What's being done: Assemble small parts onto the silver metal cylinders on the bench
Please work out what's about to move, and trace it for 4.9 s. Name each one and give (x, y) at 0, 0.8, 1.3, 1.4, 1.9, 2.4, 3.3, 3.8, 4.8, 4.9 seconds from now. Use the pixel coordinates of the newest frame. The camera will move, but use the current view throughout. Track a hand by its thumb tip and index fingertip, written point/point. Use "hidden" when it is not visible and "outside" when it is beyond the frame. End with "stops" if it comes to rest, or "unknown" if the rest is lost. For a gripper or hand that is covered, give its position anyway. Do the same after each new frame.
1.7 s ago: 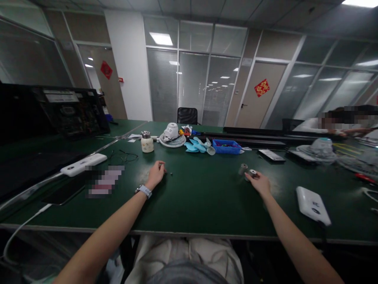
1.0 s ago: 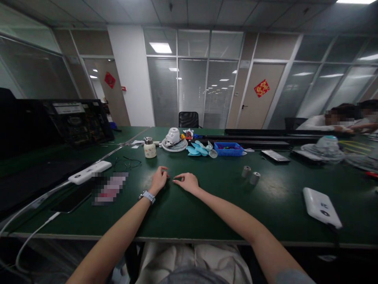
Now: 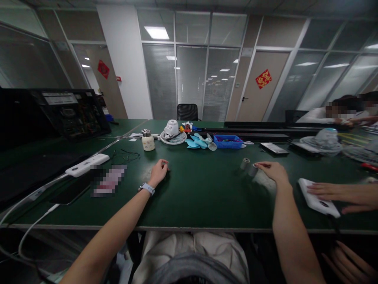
silver metal cylinder: (245, 164) (248, 161) (205, 161) (193, 166) (191, 170) (193, 169) (197, 169) (201, 164) stops
left hand: (166, 165)/(168, 163) (167, 165)/(169, 163) (175, 165)/(175, 162) (180, 165)/(179, 161) (189, 165)/(189, 157) (177, 164)/(171, 161) (173, 163)/(173, 162) stops
right hand: (256, 164)/(257, 165) (243, 161)/(247, 157) (200, 164)/(202, 155) (190, 168)/(190, 156) (184, 174)/(186, 168) (189, 173)/(191, 167) (194, 171)/(196, 165) (202, 161)/(200, 160) stops

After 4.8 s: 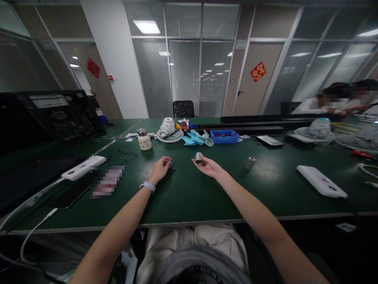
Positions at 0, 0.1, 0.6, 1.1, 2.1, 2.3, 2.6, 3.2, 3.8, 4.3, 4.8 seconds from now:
silver metal cylinder: (198, 159) (197, 159) (199, 160) (199, 162) (239, 146) (243, 151) (244, 154) stops
small dark screw: (174, 168) (174, 168) (174, 168) (174, 168) (174, 168) (174, 168) (174, 168) (171, 170) (243, 146) (242, 150) (243, 150)
left hand: (170, 162)/(171, 161) (170, 162)/(171, 161) (170, 163)/(171, 161) (169, 163)/(171, 161) (167, 162)/(172, 161) (167, 162)/(171, 161) (166, 162)/(170, 160) (160, 163)/(165, 168) (161, 158)/(165, 170) (161, 158)/(164, 167) (161, 158)/(164, 167)
right hand: (201, 156)/(197, 155) (200, 157)/(197, 156) (199, 158)/(197, 158) (196, 160)/(196, 160) (232, 148)/(237, 144) (239, 153)/(244, 150) (240, 154)/(247, 152) (170, 171)/(173, 168) (244, 145)/(247, 147) (244, 150)/(246, 151) (245, 150)/(246, 150)

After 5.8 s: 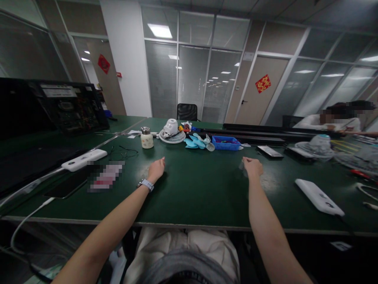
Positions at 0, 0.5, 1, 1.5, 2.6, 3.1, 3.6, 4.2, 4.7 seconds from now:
silver metal cylinder: hidden (250, 172) (198, 160) (188, 169) (193, 169) (194, 168) (197, 167) stops
left hand: (164, 158)/(165, 167) (166, 159)/(168, 166) (172, 160)/(173, 167) (187, 166)/(189, 162) (178, 169)/(176, 160) (171, 158)/(166, 152) (171, 158)/(167, 153) (172, 159)/(168, 154) (170, 163)/(168, 154)
right hand: (244, 158)/(247, 159) (243, 172)/(250, 170) (194, 163)/(197, 156) (182, 174)/(181, 169) (186, 174)/(191, 166) (193, 167)/(194, 164) (199, 163)/(194, 164) stops

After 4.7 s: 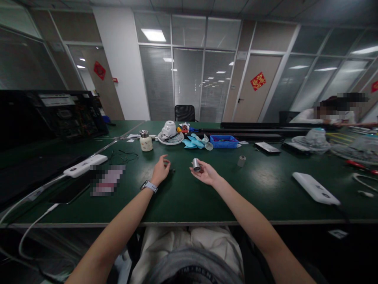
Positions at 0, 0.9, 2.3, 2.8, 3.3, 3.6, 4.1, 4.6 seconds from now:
silver metal cylinder: (196, 165) (197, 165) (195, 166) (196, 166) (196, 166) (213, 156) (255, 167) (252, 168)
right hand: (198, 161)/(194, 162) (192, 169)/(194, 162) (191, 171)/(193, 164) (192, 170)/(193, 163) (192, 170)/(192, 163) (208, 157)/(211, 154) (248, 165)/(253, 164) (227, 164)/(230, 158)

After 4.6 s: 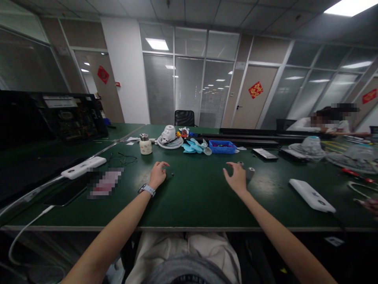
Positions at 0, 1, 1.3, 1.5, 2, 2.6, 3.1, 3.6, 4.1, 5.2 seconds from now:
silver metal cylinder: (240, 165) (240, 165) (240, 165) (240, 165) (240, 165) (240, 165) (240, 164) (193, 170) (188, 172) (196, 171)
small dark screw: (172, 174) (217, 160) (249, 165) (251, 165) (252, 166) hidden hidden hidden hidden hidden
left hand: (164, 170)/(169, 166) (164, 170)/(170, 167) (164, 171)/(169, 168) (164, 171)/(169, 168) (164, 171)/(170, 169) (165, 171)/(170, 169) (165, 172)/(170, 170) (178, 168)/(178, 164) (186, 169)/(183, 159) (175, 173)/(173, 167)
right hand: (226, 169)/(229, 163) (219, 162)/(219, 162) (251, 165)/(253, 167) (253, 165)/(254, 167) (253, 166)/(255, 167) (251, 166)/(254, 165) (236, 162)/(242, 163) (191, 169)/(192, 161) (182, 176)/(184, 165) (191, 174)/(192, 169)

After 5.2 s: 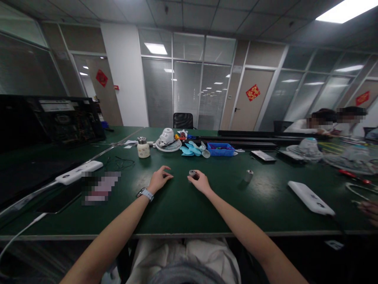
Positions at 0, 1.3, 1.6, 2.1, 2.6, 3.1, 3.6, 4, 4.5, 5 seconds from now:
left hand: (173, 176)/(171, 170) (168, 169)/(169, 169) stops
right hand: (189, 177)/(190, 172) (189, 178)/(192, 173) (189, 179)/(192, 173) (188, 178)/(194, 175) (191, 176)/(195, 171) (194, 175)/(195, 168) (194, 171)/(194, 171) (194, 170)/(196, 171) (191, 177)/(195, 172) (192, 179)/(194, 170)

